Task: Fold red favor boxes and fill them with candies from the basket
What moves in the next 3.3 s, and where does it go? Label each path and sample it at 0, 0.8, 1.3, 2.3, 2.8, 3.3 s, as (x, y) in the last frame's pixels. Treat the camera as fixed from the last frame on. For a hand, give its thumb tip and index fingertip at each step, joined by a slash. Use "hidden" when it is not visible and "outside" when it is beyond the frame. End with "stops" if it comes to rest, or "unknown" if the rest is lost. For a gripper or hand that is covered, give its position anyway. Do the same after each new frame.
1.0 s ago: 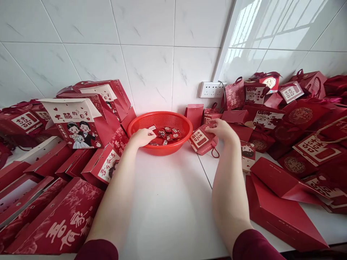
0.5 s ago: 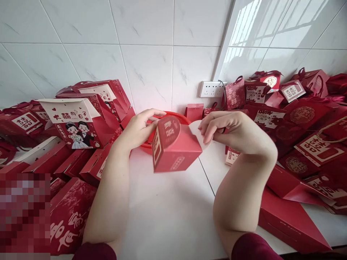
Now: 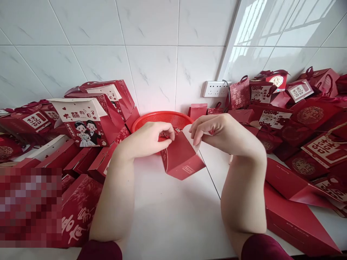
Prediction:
small red favor box with ribbon handle: (182, 154) (190, 145) (189, 164) (169, 159) (166, 167) (167, 168)
left hand: (172, 139)/(174, 141) (177, 156)/(180, 145) (180, 158)/(178, 146) (160, 141)/(149, 143) (162, 151)/(154, 151) (160, 151)/(154, 151)
right hand: (198, 137)/(197, 149) (207, 128)/(206, 140) (202, 132)/(186, 141) (186, 158)/(174, 154) (178, 176)/(180, 179) (175, 216)/(183, 210)

